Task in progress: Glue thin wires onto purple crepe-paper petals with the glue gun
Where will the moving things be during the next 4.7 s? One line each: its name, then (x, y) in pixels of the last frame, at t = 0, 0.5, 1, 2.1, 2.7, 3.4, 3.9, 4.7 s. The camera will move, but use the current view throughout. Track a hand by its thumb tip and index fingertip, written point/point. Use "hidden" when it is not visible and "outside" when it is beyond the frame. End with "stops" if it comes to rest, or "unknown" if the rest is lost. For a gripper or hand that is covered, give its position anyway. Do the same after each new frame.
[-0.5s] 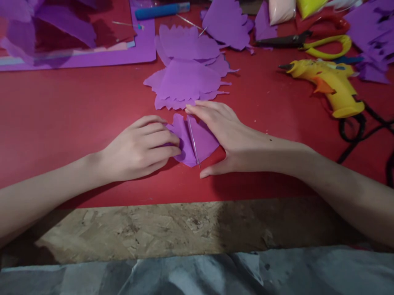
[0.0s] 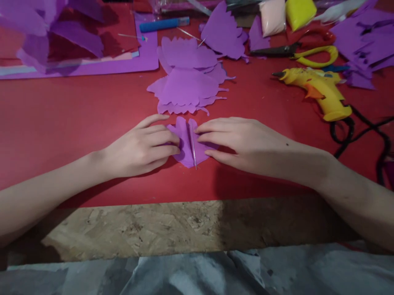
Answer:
left hand: (169, 147)/(178, 156) (181, 160)/(184, 147) (195, 170)/(194, 141) (194, 166)/(195, 138) (194, 170)/(195, 137) (191, 174)/(196, 141) (191, 174)/(194, 142) (190, 174)/(193, 144)
right hand: (205, 147)/(188, 143) (207, 154)/(191, 147) (210, 152)/(194, 147) (208, 152)/(194, 149) (203, 154)/(192, 149) (204, 154)/(192, 149) (200, 155)/(185, 149) (199, 156)/(181, 152)

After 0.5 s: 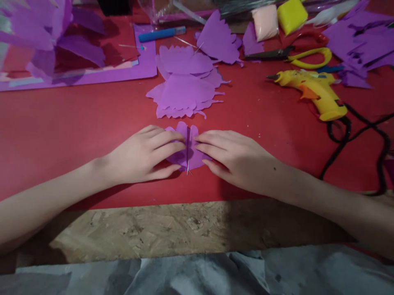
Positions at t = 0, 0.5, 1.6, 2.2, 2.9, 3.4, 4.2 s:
left hand: (178, 162)/(182, 150) (193, 172)/(192, 144) (192, 168)/(193, 141) (192, 172)/(192, 140) (189, 176)/(194, 143) (189, 176)/(192, 144) (189, 176)/(191, 147)
right hand: (204, 156)/(190, 150) (206, 154)/(192, 149) (205, 155)/(192, 152) (200, 156)/(190, 152) (201, 156)/(190, 152) (197, 157)/(183, 152) (197, 158)/(180, 154)

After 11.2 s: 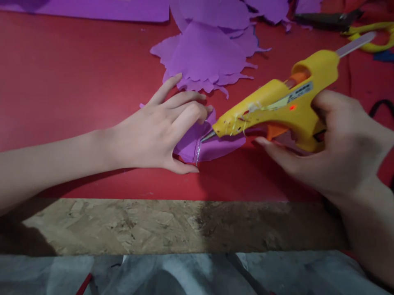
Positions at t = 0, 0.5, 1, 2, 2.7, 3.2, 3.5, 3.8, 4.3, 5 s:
purple crepe-paper petal: (198, 140) (197, 140) (198, 140) (198, 140) (209, 137) (212, 132) (224, 132) (216, 136) (211, 137) (210, 136)
thin metal wire: (201, 142) (200, 142) (200, 142) (200, 142) (208, 139) (208, 167) stops
yellow hot glue gun: (287, 101) (299, 90) (303, 85) (301, 86) (376, 51) (376, 62) (381, 59) outside stops
left hand: (203, 167)/(205, 121) (201, 166)/(206, 121) (199, 167)/(204, 124) (200, 169)/(206, 123) (204, 168)/(216, 108) (198, 87)/(198, 78) unknown
right hand: (256, 136)/(280, 98) (256, 132)/(293, 89) (253, 128)/(292, 90) (261, 123)/(304, 85) (314, 80)/(355, 92) (326, 80)/(362, 81) (350, 65)/(371, 53) (337, 91)/(321, 87) (241, 145)/(222, 142) (239, 135)/(218, 134)

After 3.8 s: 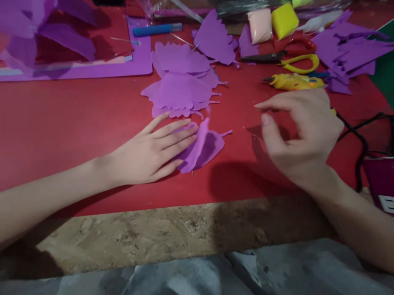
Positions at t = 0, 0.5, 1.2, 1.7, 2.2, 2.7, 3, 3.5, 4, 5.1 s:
purple crepe-paper petal: (196, 149) (194, 150) (193, 150) (193, 149) (195, 150) (194, 151) (193, 151) (192, 151) (191, 150) (187, 154)
left hand: (178, 160)/(195, 142) (185, 181)/(200, 140) (185, 187)/(205, 160) (183, 185)/(199, 169) (182, 188)/(200, 169) (185, 141)/(202, 130) (189, 140)/(195, 135) (193, 152)/(185, 153) (184, 150)/(190, 148) (184, 151)/(186, 154)
right hand: (261, 113)/(252, 112) (212, 154)/(201, 153) (213, 147)/(199, 148) (202, 157)/(185, 144) (199, 151)/(188, 125) (210, 134)/(200, 133) (209, 139)/(199, 139) (209, 146)/(194, 143) (208, 150)/(190, 143) (205, 165)/(186, 163)

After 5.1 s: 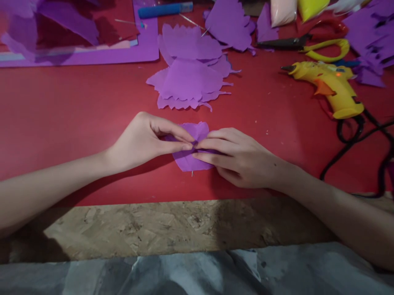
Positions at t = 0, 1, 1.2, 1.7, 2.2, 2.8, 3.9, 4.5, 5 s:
left hand: (192, 144)/(194, 148) (191, 143)/(194, 149) (189, 140)/(199, 140) (189, 138)/(199, 135) (188, 138)/(171, 140) (185, 143)/(172, 152) (192, 147)/(177, 149) stops
right hand: (213, 160)/(192, 157) (211, 164)/(194, 159) (211, 162)/(194, 159) (197, 145)/(192, 134) (192, 144)/(197, 135) (194, 147)/(197, 143) (195, 150)/(199, 151) (195, 154)/(196, 157) (202, 149)/(193, 156)

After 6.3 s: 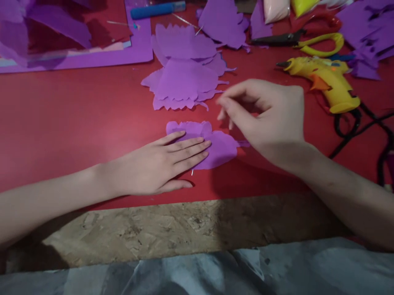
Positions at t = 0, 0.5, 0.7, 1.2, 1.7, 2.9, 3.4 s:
thin metal wire: (193, 171) (183, 172) (183, 172) (188, 174) stops
left hand: (194, 184)/(207, 154) (187, 176)/(200, 162) (188, 175)/(199, 161) (187, 156)/(198, 137) (187, 156)/(201, 145) (187, 158)/(198, 146) (185, 156)/(200, 148)
right hand: (219, 100)/(214, 112) (213, 146)/(199, 135) (218, 138)/(205, 123) (213, 147)/(202, 131) (213, 146)/(200, 131) (211, 169)/(188, 166) (216, 172)/(194, 176)

